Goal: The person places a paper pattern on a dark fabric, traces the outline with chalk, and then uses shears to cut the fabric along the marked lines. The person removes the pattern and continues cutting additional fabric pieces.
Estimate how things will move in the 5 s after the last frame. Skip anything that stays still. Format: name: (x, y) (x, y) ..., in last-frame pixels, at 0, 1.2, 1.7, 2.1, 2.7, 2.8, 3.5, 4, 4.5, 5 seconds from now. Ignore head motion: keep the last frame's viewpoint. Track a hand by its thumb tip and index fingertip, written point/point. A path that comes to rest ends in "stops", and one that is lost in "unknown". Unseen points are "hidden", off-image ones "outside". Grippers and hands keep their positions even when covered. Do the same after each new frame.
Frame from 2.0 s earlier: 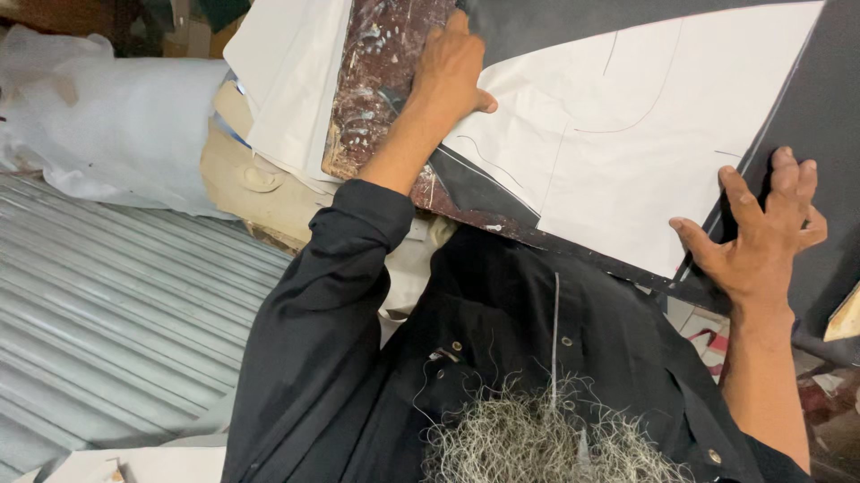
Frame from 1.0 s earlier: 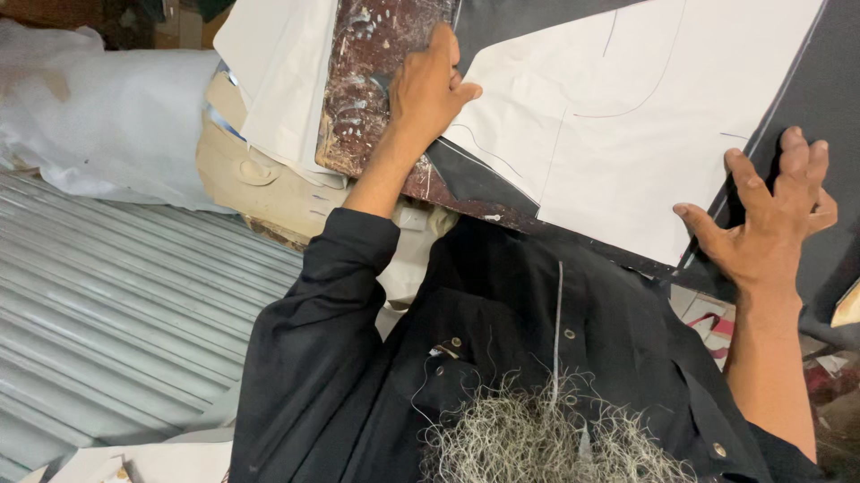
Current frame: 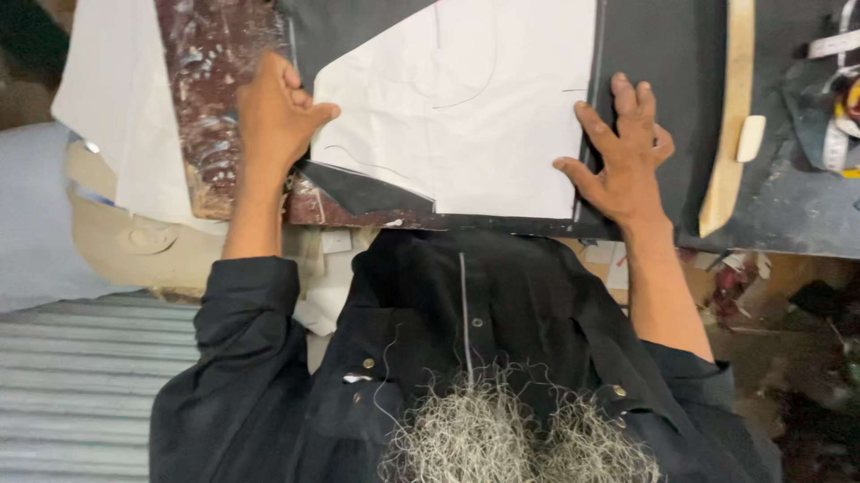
wide white paper pattern: (470, 97) (482, 94) (478, 91) (478, 93) (479, 99) (480, 98) (493, 84) stops
cream tailor's chalk: (751, 138) (751, 138) (751, 138) (751, 138) (751, 138) (751, 138) (751, 138) (778, 135) (790, 123) (522, 20)
left hand: (339, 102)/(294, 83) (352, 104)/(308, 84) (347, 103)/(303, 86) (343, 100)/(300, 85) (347, 99)/(301, 81) (348, 103)/(300, 80) (524, 147)/(522, 78) (524, 137)/(522, 65) (524, 135)/(515, 62) (533, 120)/(510, 44)
right hand: (561, 166)/(587, 115) (571, 164)/(599, 110) (569, 162)/(595, 107) (567, 162)/(598, 112) (567, 165)/(598, 117) (567, 163)/(598, 117) (599, 169)/(623, 122) (756, 167)/(795, 133) (791, 152)/(809, 141) (536, 24)/(533, 6)

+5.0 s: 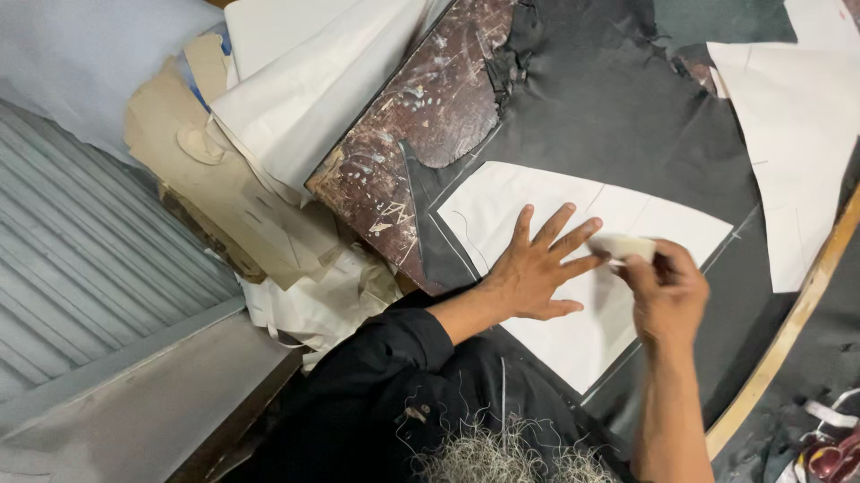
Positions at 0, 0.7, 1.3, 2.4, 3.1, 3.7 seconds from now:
cream tailor's chalk: (632, 250) (486, 149) (597, 170) (781, 274) (697, 211) (695, 198)
left hand: (580, 308)/(608, 250) (569, 301)/(586, 237) (570, 303)/(598, 247) (568, 305)/(600, 256) (607, 282)/(633, 236) (610, 280)/(643, 232)
right hand: (634, 256)/(641, 243) (504, 161)/(501, 149) (615, 188)/(613, 174) (776, 281)/(795, 278) (703, 221)/(708, 210) (704, 214)/(699, 198)

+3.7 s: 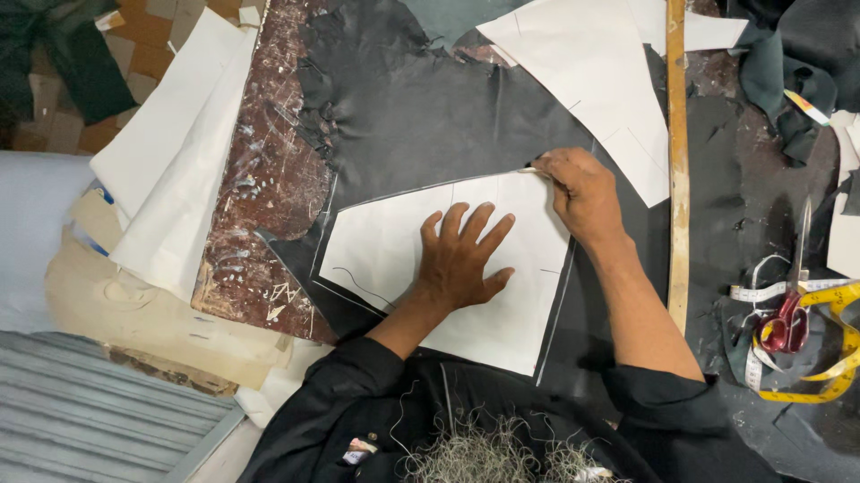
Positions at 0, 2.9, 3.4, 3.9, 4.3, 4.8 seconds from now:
tapered white paper pattern: (591, 81) (576, 100) (597, 72) (551, 80) (518, 128) (513, 127)
left hand: (507, 273)/(508, 219) (538, 63)/outside (523, 64)/(516, 45) (456, 79)/(456, 54) (424, 173)/(398, 138) (425, 178)/(396, 139)

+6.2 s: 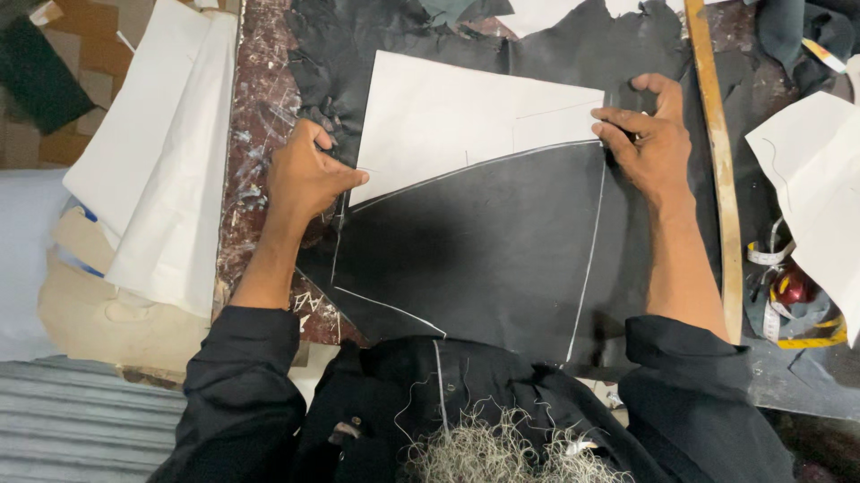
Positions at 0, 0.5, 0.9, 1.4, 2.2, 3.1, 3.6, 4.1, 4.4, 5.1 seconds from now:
tapered white paper pattern: (460, 118) (463, 113) (457, 122) (442, 132) stops
cream tailor's chalk: hidden hidden hidden (624, 91) (319, 155) (330, 40) (356, 61) (508, 79) (514, 85) (638, 102)
left hand: (363, 175)/(324, 144) (364, 169)/(320, 139) (444, 168)/(446, 129) (508, 194)/(483, 125) (498, 185)/(476, 126) (500, 191)/(471, 126) (499, 197)/(471, 133) (503, 203)/(482, 137) (504, 211)/(489, 143) (504, 214)/(493, 143)
right hand: (597, 129)/(602, 110) (603, 128)/(604, 112) (595, 136)/(598, 120) (588, 110)/(618, 52) (339, 174)/(308, 175) (355, 45)/(327, 35) (376, 67)/(364, 54) (523, 85)/(506, 71) (534, 92)/(516, 77) (642, 116)/(656, 91)

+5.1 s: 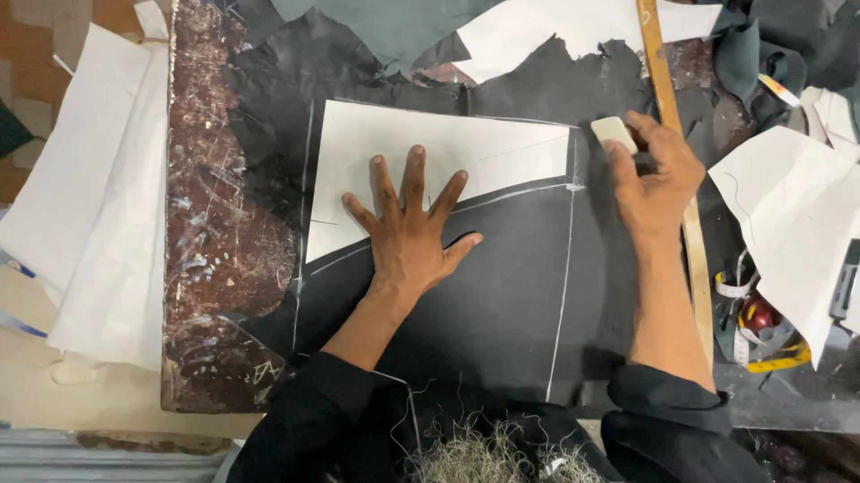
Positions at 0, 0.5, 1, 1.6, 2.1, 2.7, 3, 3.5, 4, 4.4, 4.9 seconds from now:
cream tailor's chalk: (613, 134) (628, 167) (609, 157) (589, 183) (594, 112) (586, 132) (603, 130) (582, 116) (348, 172) (337, 180) (345, 191)
left hand: (475, 241)/(464, 172) (475, 237)/(463, 172) (475, 240)/(464, 176) (476, 241)/(464, 176) (481, 238)/(467, 174) (482, 232)/(466, 170) (481, 229)/(462, 166) (490, 222)/(467, 156) (487, 209)/(464, 149) stops
right hand: (616, 147)/(631, 124) (599, 149)/(606, 145) (606, 165)/(625, 136) (585, 183)/(601, 160) (593, 114)/(610, 89) (567, 138)/(582, 128) (576, 130)/(586, 123) (556, 127)/(579, 94) (339, 174)/(347, 150) (333, 183)/(344, 160) (339, 191)/(352, 170)

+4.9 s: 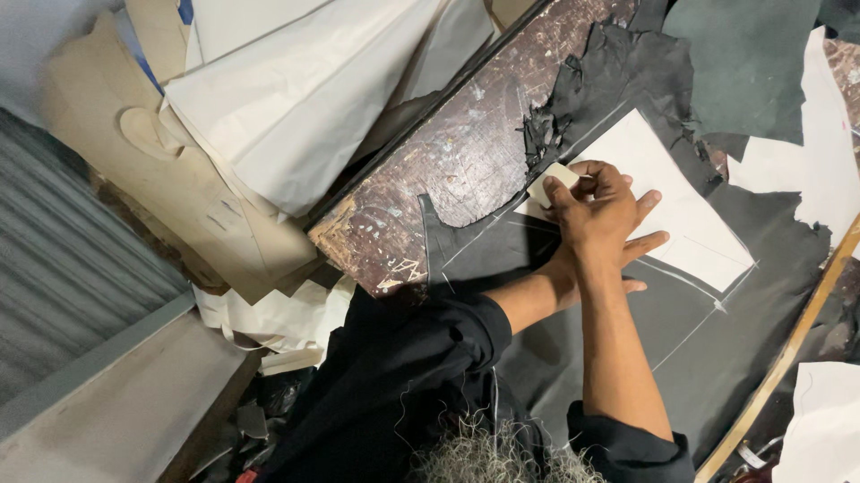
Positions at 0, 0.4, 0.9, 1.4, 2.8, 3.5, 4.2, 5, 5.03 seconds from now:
wide white paper pattern: (826, 423) (826, 423) (826, 423) (826, 423) (658, 446) (700, 384) stops
tapered white paper pattern: (642, 204) (642, 204) (654, 224) (714, 337) outside (701, 272) (690, 213) (665, 202) (662, 204)
cream tailor's chalk: (552, 185) (540, 253) (593, 467) outside hidden outside (714, 323) (712, 339) (711, 336)
left hand: (628, 285)/(657, 234) (625, 293)/(655, 244) (641, 262)/(702, 213) (735, 371)/(766, 332) (793, 447)/(799, 445) (747, 255)/(736, 243) (688, 191)/(737, 164) (642, 130)/(688, 66) (641, 131)/(687, 67)
right hand: (551, 182)/(574, 176) (541, 260)/(564, 239) (598, 475)/(610, 461) outside outside outside (691, 317)/(729, 288) (704, 327)/(752, 317) (704, 330)/(748, 319)

